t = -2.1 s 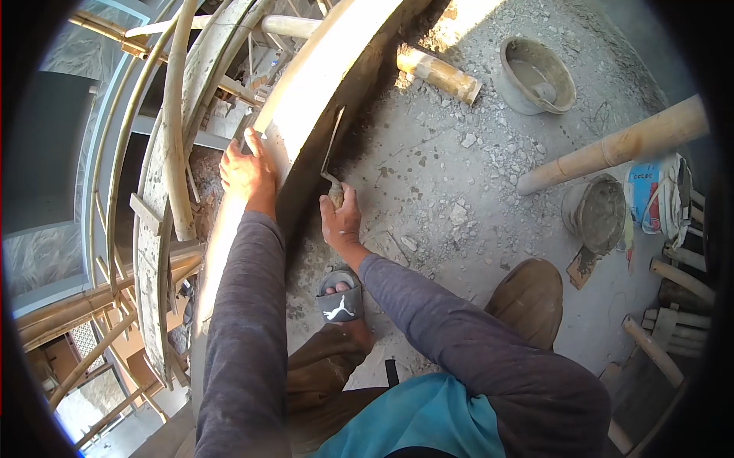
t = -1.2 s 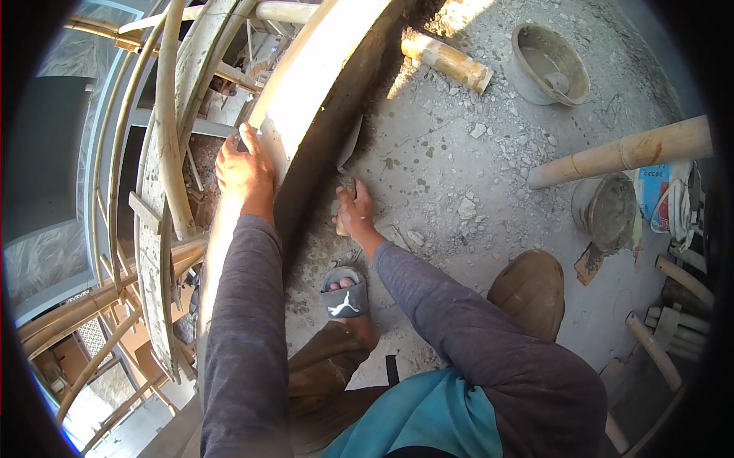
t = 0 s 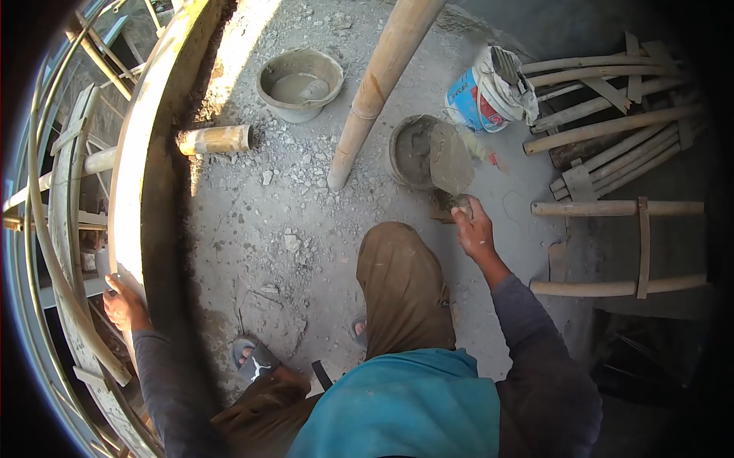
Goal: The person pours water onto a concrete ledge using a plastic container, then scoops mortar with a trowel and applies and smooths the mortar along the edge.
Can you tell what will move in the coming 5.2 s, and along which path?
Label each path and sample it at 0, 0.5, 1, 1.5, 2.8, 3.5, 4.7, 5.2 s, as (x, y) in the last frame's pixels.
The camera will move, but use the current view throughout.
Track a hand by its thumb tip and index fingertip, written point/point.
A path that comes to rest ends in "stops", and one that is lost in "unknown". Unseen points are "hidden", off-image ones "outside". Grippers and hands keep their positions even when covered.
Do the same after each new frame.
metal trowel with wooden handle: (453, 174) (430, 171) (436, 178) (388, 189) (166, 280) (159, 293) (189, 269) (166, 285)
right hand: (451, 210)/(459, 196) (429, 181)/(436, 177) (431, 193)/(433, 188) (364, 229)/(358, 216) (178, 297)/(180, 278) (177, 311)/(178, 295) (194, 288)/(198, 274) (177, 311)/(180, 295)

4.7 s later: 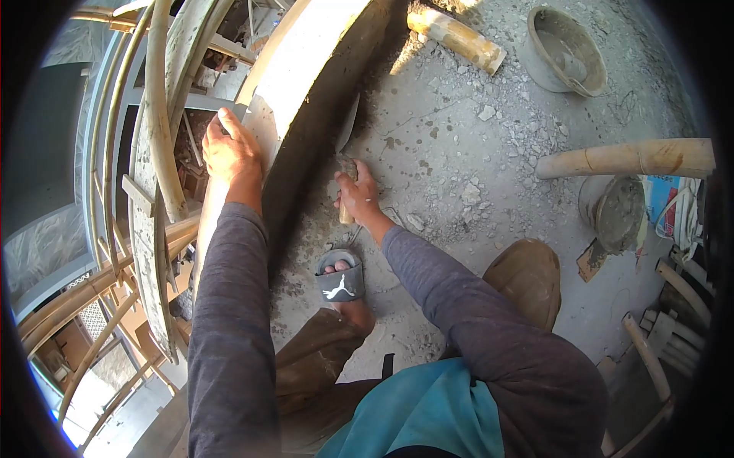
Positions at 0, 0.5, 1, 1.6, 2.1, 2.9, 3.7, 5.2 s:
metal trowel with wooden handle: (342, 147) (304, 150) (335, 112) (328, 98) (314, 136) (639, 264) (621, 242) (319, 175)
right hand: (337, 172)/(347, 158) (301, 189)/(314, 171) (323, 140)/(335, 128) (327, 132)/(340, 114) (302, 145)/(312, 140) (619, 301)/(630, 287) (612, 254)/(606, 250) (312, 206)/(330, 195)

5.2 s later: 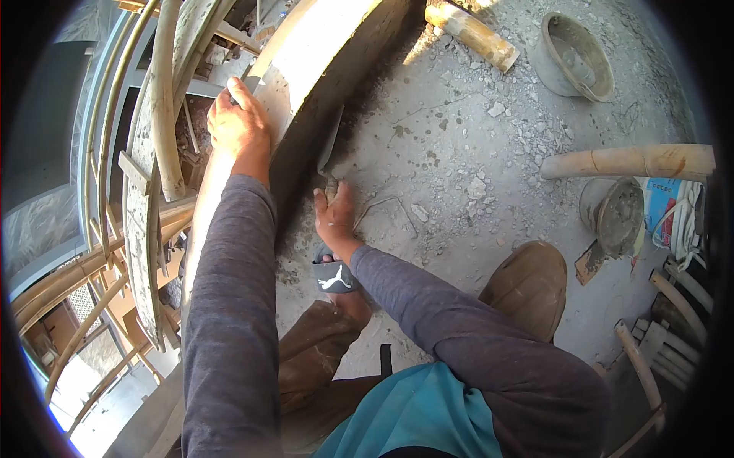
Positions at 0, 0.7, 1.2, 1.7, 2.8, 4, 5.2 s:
metal trowel with wooden handle: (325, 158) (315, 148) (314, 146) (308, 163) (283, 79) (334, 74) (303, 137)
left hand: (235, 76)/(226, 88) (236, 74)/(225, 88) (236, 76)/(226, 91) (232, 79)/(231, 90) (216, 88)/(219, 79) (217, 86)/(223, 79) (221, 83)/(225, 77)
right hand: (316, 189)/(334, 180) (310, 183)/(331, 169) (306, 181)/(326, 164) (299, 208)/(317, 184) (329, 129)/(330, 93) (325, 113)/(338, 92) (289, 189)/(305, 154)

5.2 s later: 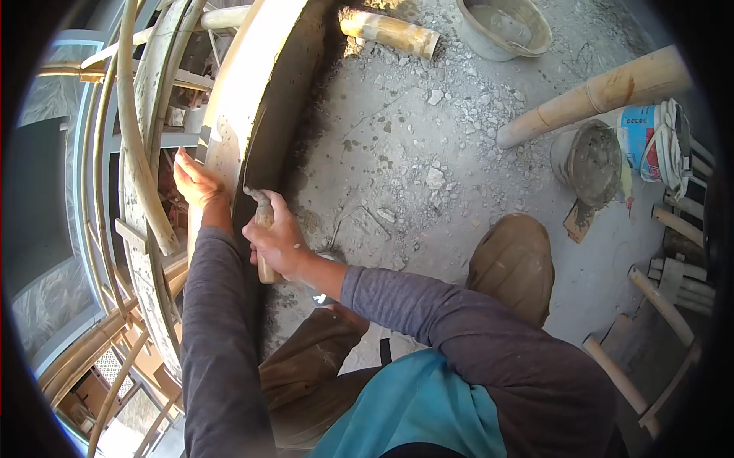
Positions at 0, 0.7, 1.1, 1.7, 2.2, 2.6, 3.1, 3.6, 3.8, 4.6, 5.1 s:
metal trowel with wooden handle: (249, 181) (626, 213) (606, 181) (596, 170) (604, 186) (617, 204) (490, 93) (340, 37) (325, 30) (308, 44) (320, 12)
left hand: (177, 152)/(181, 143) (176, 159)/(170, 156) (159, 339)/(140, 296) unknown
right hand: (247, 227)/(256, 194) (620, 249)/(629, 238) (603, 201)/(606, 198) (592, 180)/(586, 177) (591, 206)/(590, 199) (599, 216)/(595, 218) (483, 136)/(481, 131) (337, 67)/(356, 60) (323, 62)/(344, 48) (313, 78)/(331, 61) (323, 43)/(341, 29)

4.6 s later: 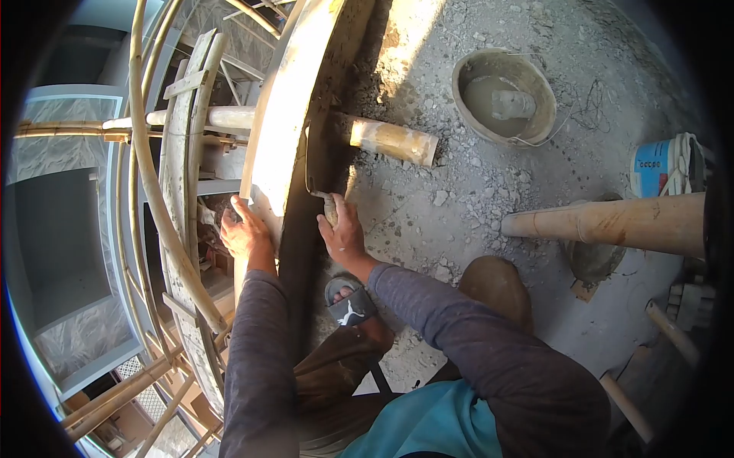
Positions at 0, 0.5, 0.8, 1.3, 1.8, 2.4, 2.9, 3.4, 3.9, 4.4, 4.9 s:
metal trowel with wooden handle: (311, 177) (313, 149) (327, 128) (305, 164) (297, 198) (303, 246) (576, 311) (616, 280) (607, 269) (606, 273) (538, 265)
right hand: (321, 214)/(334, 191) (322, 187)/(337, 162) (327, 166)/(343, 148) (317, 207)/(334, 177) (318, 235)/(329, 205) (332, 281)/(336, 251) (566, 323)/(578, 307) (606, 311)/(615, 311) (597, 287)/(596, 293) (584, 292)/(583, 297) (519, 305)/(525, 288)

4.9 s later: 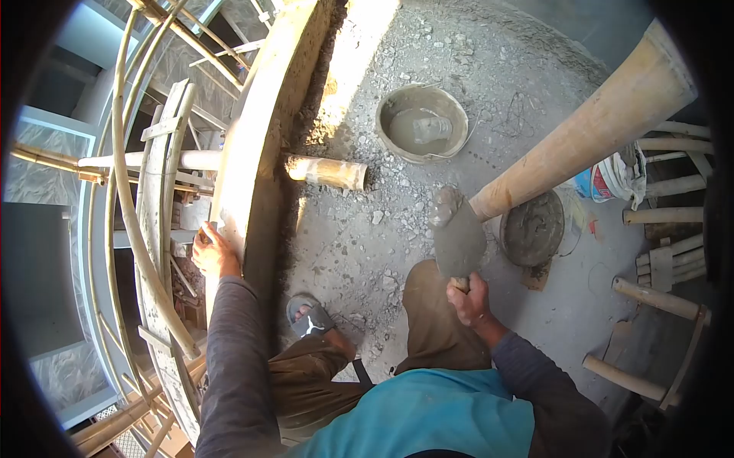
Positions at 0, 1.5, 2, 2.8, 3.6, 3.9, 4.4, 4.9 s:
metal trowel with wooden handle: (460, 248) (283, 132) (271, 155) (477, 281) (542, 245) (544, 250) (521, 271) (322, 176)
right hand: (448, 285)/(454, 271) (283, 160)/(300, 145) (274, 189)/(291, 169) (486, 305)/(496, 291) (537, 249)/(529, 256) (525, 261)/(522, 266) (491, 292)/(498, 287) (319, 218)/(329, 204)

